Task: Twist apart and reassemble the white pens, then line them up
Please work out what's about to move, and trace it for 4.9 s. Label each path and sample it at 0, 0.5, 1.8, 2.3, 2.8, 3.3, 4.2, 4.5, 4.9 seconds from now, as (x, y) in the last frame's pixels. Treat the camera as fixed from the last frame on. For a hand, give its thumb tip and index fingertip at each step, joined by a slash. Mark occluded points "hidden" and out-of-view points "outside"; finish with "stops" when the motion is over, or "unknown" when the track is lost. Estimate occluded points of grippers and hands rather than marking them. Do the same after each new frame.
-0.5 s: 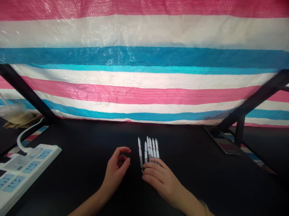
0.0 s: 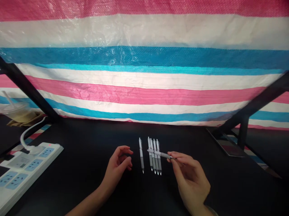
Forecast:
white pen with grey grip: (162, 154) (138, 171) (138, 170) (138, 170) (137, 170) (135, 168) (139, 172) (139, 173) (139, 170)
left hand: (131, 156)/(130, 149) (135, 155)/(137, 154) (135, 156)/(136, 152) (134, 154)/(135, 151) (133, 153)/(134, 150) (125, 146)/(127, 143) (136, 157)/(136, 157) (136, 158)/(136, 158) (135, 155)/(135, 155)
right hand: (174, 163)/(178, 162) (155, 214)/(148, 207) (143, 179)/(140, 186) (144, 177)/(140, 185) (141, 188)/(147, 188) (142, 190)/(147, 188) (142, 188)/(148, 186) (143, 184)/(148, 188) (143, 183)/(145, 187)

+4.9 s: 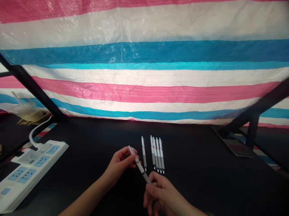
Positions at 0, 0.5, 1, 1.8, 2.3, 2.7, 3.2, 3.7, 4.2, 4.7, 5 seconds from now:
white pen with grey grip: (141, 169) (141, 168) (140, 168) (138, 171) (139, 173) (138, 169) (138, 168) (136, 164) (136, 167) (137, 157) (142, 154)
left hand: (137, 154)/(137, 153) (136, 153)/(137, 153) (136, 154)/(137, 153) (139, 155)/(137, 143) (138, 153)/(136, 147) (136, 152)/(134, 145) (136, 151)/(133, 145) (134, 148)/(130, 140) (135, 150)/(132, 144) (138, 142)/(136, 136) (141, 145)/(140, 135)
right hand: (145, 181)/(148, 185) (148, 173)/(143, 185) (146, 176)/(146, 188) (151, 169)/(137, 181) (151, 168)/(135, 181) (152, 169)/(136, 181) (152, 167)/(136, 181) (152, 167)/(136, 182) (149, 180)/(136, 182) (161, 204)/(147, 203) (159, 202)/(148, 198)

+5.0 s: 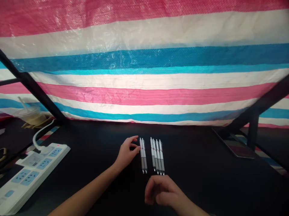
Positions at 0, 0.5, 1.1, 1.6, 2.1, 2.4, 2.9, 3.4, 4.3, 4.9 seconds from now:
white pen with grey grip: (153, 154) (152, 154) (151, 170) (144, 174) (141, 172) (142, 172) (140, 172) stops
left hand: (140, 147)/(139, 137) (135, 158)/(135, 153) (133, 157)/(133, 152) (138, 157)/(141, 157) (136, 155)/(137, 153) (137, 157)/(139, 155) (136, 155)/(137, 153) (136, 155)/(137, 153) (136, 155)/(137, 153) (131, 150)/(133, 147)
right hand: (159, 203)/(147, 200) (154, 175)/(147, 168) (153, 192)/(145, 190) (152, 202)/(147, 211) (148, 188)/(140, 180) (144, 187)/(142, 202) (146, 180)/(142, 190) (145, 185)/(145, 191) (144, 188)/(143, 196) (145, 201)/(149, 194)

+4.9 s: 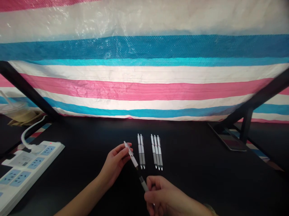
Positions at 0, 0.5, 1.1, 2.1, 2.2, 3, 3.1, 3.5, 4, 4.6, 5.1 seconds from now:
left hand: (129, 146)/(131, 144) (124, 144)/(125, 141) (136, 154)/(136, 152) (135, 154)/(136, 152) (136, 155)/(136, 152) (135, 154)/(136, 151) (135, 153)/(136, 150) (135, 154)/(137, 149) (133, 150)/(135, 142) (135, 152)/(133, 144) (135, 150)/(132, 144)
right hand: (144, 196)/(147, 189) (145, 198)/(147, 189) (144, 194)/(148, 186) (145, 177)/(141, 187) (143, 187)/(145, 186) (143, 182)/(143, 187) (143, 180)/(142, 186) (144, 178)/(144, 190) (146, 171)/(139, 183) (149, 168)/(136, 182) (149, 167)/(136, 181)

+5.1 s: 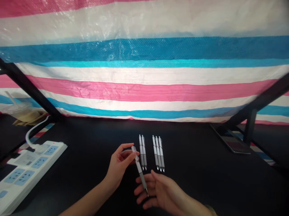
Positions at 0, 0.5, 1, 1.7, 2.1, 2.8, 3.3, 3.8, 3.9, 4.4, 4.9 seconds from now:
white pen with grey grip: (140, 170) (142, 167) (142, 168) (139, 169) (136, 166) (140, 155) (137, 156) (137, 148) (140, 148) (141, 150) (140, 150)
left hand: (136, 151)/(134, 145) (138, 153)/(137, 149) (136, 153)/(137, 150) (136, 151)/(133, 145) (134, 149)/(131, 143) (141, 140)/(138, 135) (137, 139)/(134, 135) (138, 135)/(136, 131) (139, 136)/(137, 132) (141, 148)/(139, 145) (135, 168)/(134, 162)
right hand: (151, 169)/(138, 182) (147, 173)/(141, 186) (146, 175)/(144, 189) (152, 169)/(137, 179) (151, 168)/(135, 178) (152, 185)/(136, 168) (152, 201)/(133, 175) outside/(138, 213) outside/(138, 212) (159, 164)/(163, 168) (159, 162)/(159, 163)

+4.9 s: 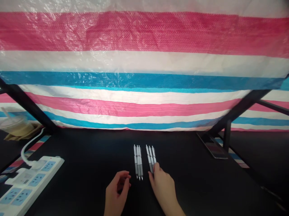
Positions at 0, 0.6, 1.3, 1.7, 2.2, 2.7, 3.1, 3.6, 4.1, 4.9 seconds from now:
white pen with grey grip: (149, 161) (148, 162) (134, 180) (134, 183) (132, 185) (132, 185) (133, 184) (136, 183) (136, 182) (134, 183)
left hand: (131, 179)/(130, 173) (128, 176)/(128, 172) (125, 173)/(125, 171) (126, 173)/(126, 172) (123, 174)/(123, 173) (123, 174)/(122, 173) (122, 173)/(123, 173) (119, 170)/(119, 171) (120, 170)/(121, 172) (125, 174)/(125, 175)
right hand: (152, 171)/(153, 172) (150, 172)/(151, 178) (148, 184)/(144, 188) (144, 192)/(140, 188) (145, 191)/(143, 202) (146, 190)/(146, 203) (147, 190)/(146, 195) (157, 189)/(155, 190) (154, 190)/(153, 190) (146, 192)/(143, 195)

